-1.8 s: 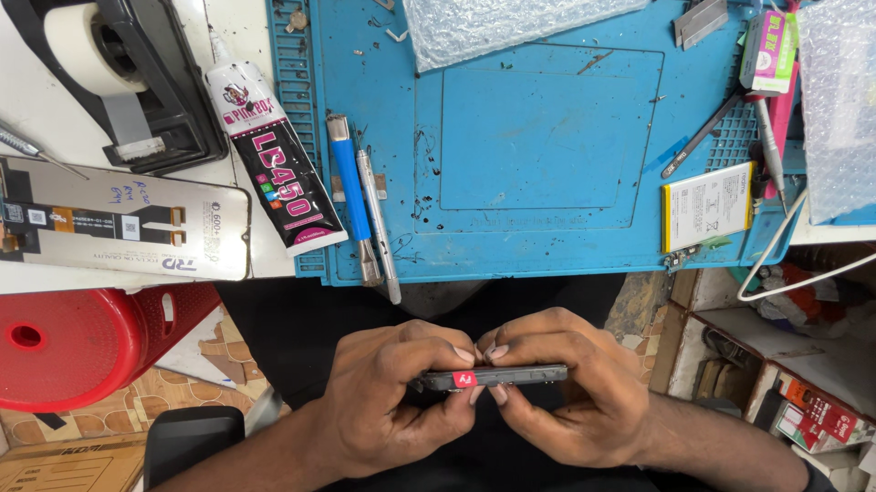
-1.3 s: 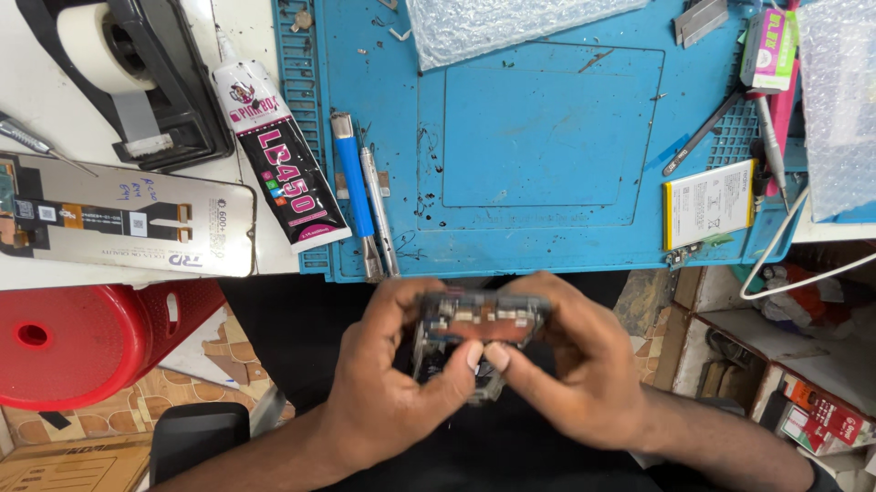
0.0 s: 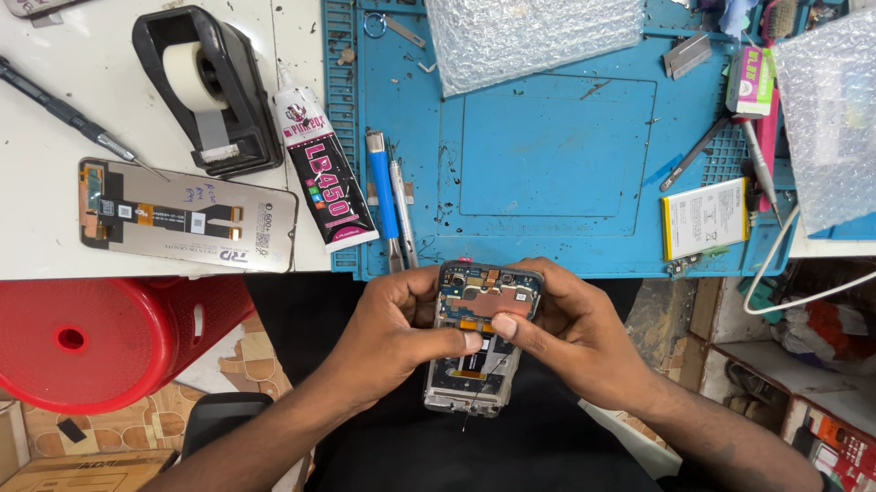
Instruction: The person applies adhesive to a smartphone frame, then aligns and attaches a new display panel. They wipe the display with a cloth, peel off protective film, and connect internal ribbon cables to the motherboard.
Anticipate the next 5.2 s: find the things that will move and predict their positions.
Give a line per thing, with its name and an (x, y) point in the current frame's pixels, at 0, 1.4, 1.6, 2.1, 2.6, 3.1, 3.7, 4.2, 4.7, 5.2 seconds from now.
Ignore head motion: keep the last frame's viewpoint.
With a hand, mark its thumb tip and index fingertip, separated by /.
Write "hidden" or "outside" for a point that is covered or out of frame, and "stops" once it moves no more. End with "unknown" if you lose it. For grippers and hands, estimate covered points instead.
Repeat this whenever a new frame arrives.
opened smartphone frame with exposed motherboard: (479, 338) (477, 333) (478, 332) (472, 332) (479, 333) (477, 341) (470, 353) (464, 361) (460, 357) (444, 332)
left hand: (473, 339)/(481, 299) (467, 323)/(474, 306) (468, 321)/(476, 300) (477, 331)/(479, 281) (483, 333)/(484, 290) (484, 331)/(488, 294) (481, 329)/(481, 286) (469, 321)/(472, 293) (461, 320)/(462, 295) (425, 300)/(414, 290)
right hand: (508, 327)/(493, 287) (512, 304)/(488, 288) (514, 300)/(490, 284) (509, 303)/(485, 287) (517, 305)/(492, 289) (515, 307)/(493, 292) (507, 309)/(478, 293) (496, 316)/(467, 297) (500, 311)/(483, 317) (488, 339)/(480, 308)

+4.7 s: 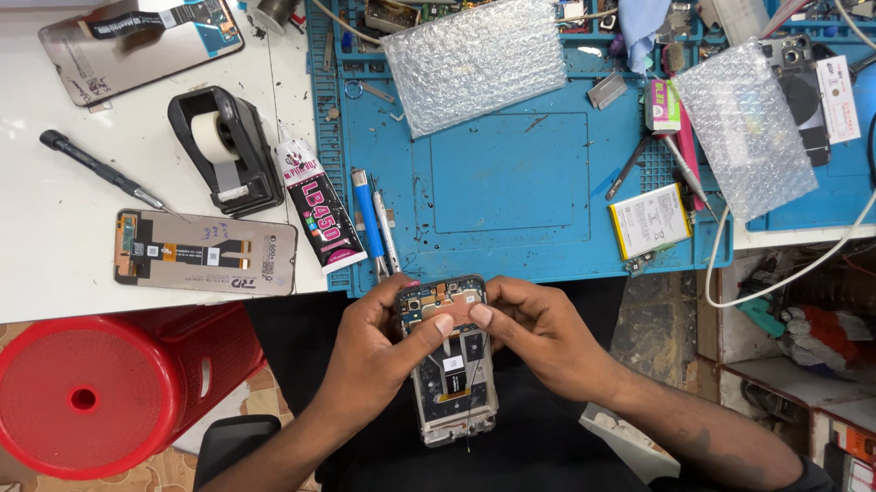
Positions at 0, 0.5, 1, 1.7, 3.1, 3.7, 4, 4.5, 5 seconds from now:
opened smartphone frame with exposed motherboard: (449, 359) (431, 335) (428, 334) (415, 318) (421, 322) (442, 352) (445, 357) (446, 363) (447, 365)
left hand: (446, 322)/(446, 303) (411, 305)/(402, 300) (403, 301)/(398, 292) (389, 297)/(382, 287) (390, 305)/(382, 292) (428, 334)/(415, 324) (437, 344)/(426, 327) (450, 351)/(438, 334) (454, 355)/(445, 331)
right hand: (481, 314)/(468, 324) (472, 338)/(464, 315) (495, 305)/(479, 295) (465, 338)/(480, 314) (532, 315)/(522, 286) (487, 333)/(487, 314) (492, 320)/(480, 305) (493, 335)/(481, 308) (494, 335)/(488, 314)

